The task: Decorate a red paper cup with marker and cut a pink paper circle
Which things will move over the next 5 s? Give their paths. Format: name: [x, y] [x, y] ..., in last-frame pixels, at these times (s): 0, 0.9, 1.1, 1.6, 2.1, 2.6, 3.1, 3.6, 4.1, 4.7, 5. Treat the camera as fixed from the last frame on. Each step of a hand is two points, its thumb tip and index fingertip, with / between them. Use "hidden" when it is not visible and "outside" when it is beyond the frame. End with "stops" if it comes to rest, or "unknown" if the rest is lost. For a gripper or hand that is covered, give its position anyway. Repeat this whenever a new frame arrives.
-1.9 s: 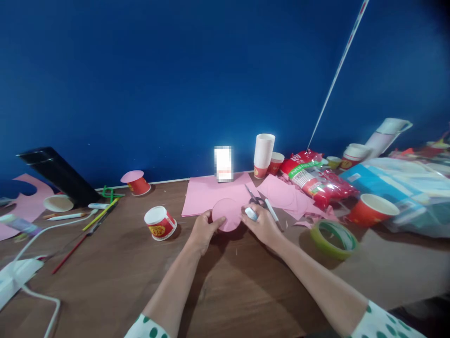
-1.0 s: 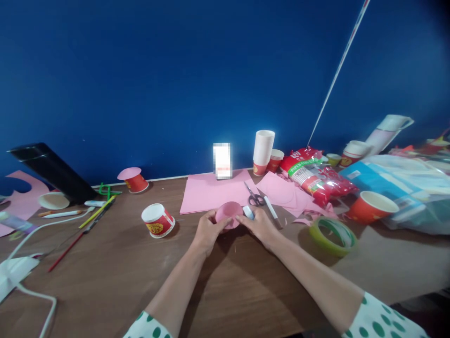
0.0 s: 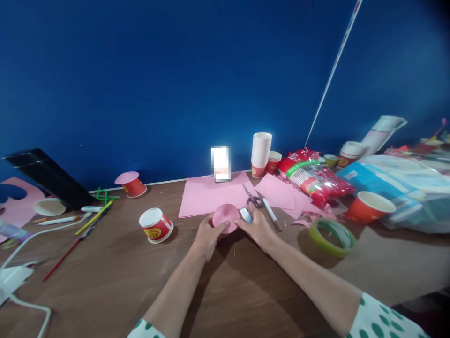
pink paper circle: [226, 217] [227, 221] [227, 228] [227, 230] [227, 230] [224, 233] [223, 232] [221, 229] [221, 228] [222, 231] [222, 232]
white glue stick: [245, 215] [247, 215] [249, 212] [241, 206] [240, 214] [234, 222] [230, 228] [227, 230] [226, 230] [229, 235] [231, 228]
left hand: [232, 221]/[226, 215] [226, 223]/[222, 213] [225, 227]/[221, 215] [226, 262]/[227, 243] [211, 234]/[217, 233] [210, 234]/[218, 226] [216, 239]/[222, 229] stops
right hand: [236, 219]/[240, 216] [240, 217]/[243, 212] [242, 214]/[245, 207] [242, 209]/[238, 206] [236, 214]/[238, 213] [231, 221]/[232, 227] [226, 229]/[228, 230] [221, 237]/[220, 231] [220, 238]/[219, 230] [225, 235]/[228, 242] [229, 228]/[229, 231]

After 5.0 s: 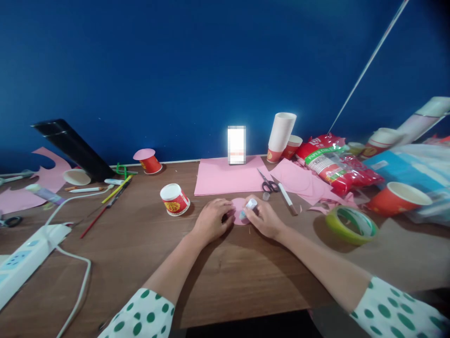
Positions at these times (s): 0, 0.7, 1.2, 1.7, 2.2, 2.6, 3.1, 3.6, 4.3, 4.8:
white glue stick: [248, 207] [250, 203] [246, 206] [243, 209] [248, 203] [244, 209] [248, 212] [246, 212] [249, 209] [271, 179]
right hand: [246, 207]/[246, 209] [247, 202]/[247, 205] [240, 210]/[240, 209] [239, 214]/[235, 211] [244, 207]/[245, 210] [239, 214]/[237, 213] [243, 216]/[249, 219] [240, 217]/[241, 216] [244, 211]/[246, 215] [272, 183]/[275, 177]

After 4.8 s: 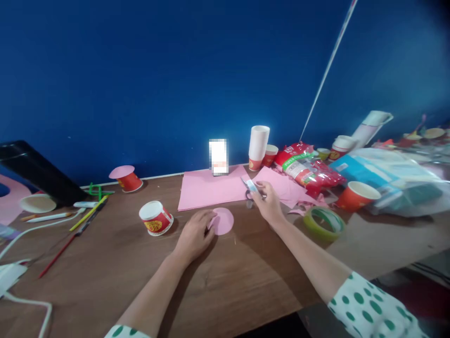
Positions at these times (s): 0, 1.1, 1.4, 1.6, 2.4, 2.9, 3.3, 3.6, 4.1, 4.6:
pink paper circle: [221, 221] [216, 216] [219, 210] [225, 201] [227, 208] [226, 204] [226, 206] stops
white glue stick: [252, 188] [257, 193] [258, 193] [259, 190] [260, 196] stops
left hand: [214, 225]/[218, 215] [209, 216]/[206, 206] [214, 208]/[208, 198] [219, 203]/[212, 194] [222, 209]/[219, 205] [227, 214]/[224, 215] [228, 213]/[225, 212] [228, 213]/[225, 212] [230, 213]/[227, 211] [229, 210]/[220, 203]
right hand: [253, 192]/[255, 186] [253, 196]/[260, 193] [255, 194]/[260, 189] [257, 190]/[256, 186] [238, 204]/[241, 209] [237, 205]/[239, 208] [235, 207]/[241, 210] [234, 209]/[242, 212] stops

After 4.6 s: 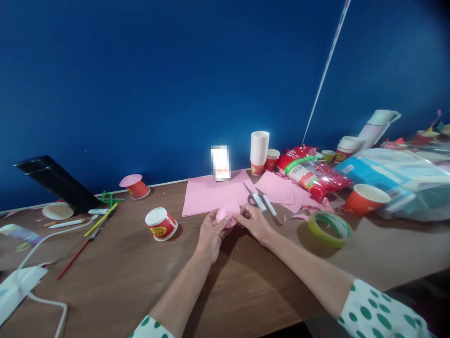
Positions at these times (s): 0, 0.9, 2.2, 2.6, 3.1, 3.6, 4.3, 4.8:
right hand: [231, 216]/[241, 218] [231, 219]/[235, 211] [230, 225]/[231, 211] [231, 220]/[233, 209] [232, 218]/[233, 207] [232, 219]/[233, 206] [232, 220]/[234, 205] [237, 212]/[238, 205]

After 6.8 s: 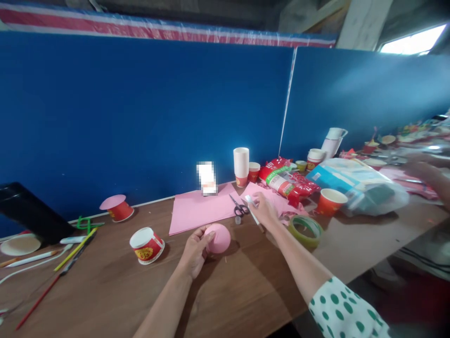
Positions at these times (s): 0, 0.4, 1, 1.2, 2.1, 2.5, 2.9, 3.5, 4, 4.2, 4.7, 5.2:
pink paper circle: [217, 238] [217, 238] [215, 240] [213, 239] [201, 236] [201, 236] [203, 240] [203, 240] stops
white glue stick: [250, 200] [254, 206] hidden hidden [257, 211] stops
black-handled scissors: [238, 207] [238, 207] [236, 205] [234, 204] [228, 206] [218, 215] [219, 227] [222, 237] [218, 238] stops
left hand: [216, 235]/[214, 226] [216, 235]/[213, 224] [213, 232]/[214, 226] [211, 231]/[212, 227] [199, 226]/[199, 221] [197, 228]/[197, 222] [202, 232]/[199, 225] stops
right hand: [250, 204]/[252, 198] [254, 207]/[257, 206] [237, 208]/[237, 205] [238, 207]/[238, 205] [230, 208]/[227, 203] [218, 221]/[216, 209] [219, 237]/[216, 225] [218, 245]/[213, 241] [220, 246]/[217, 248] stops

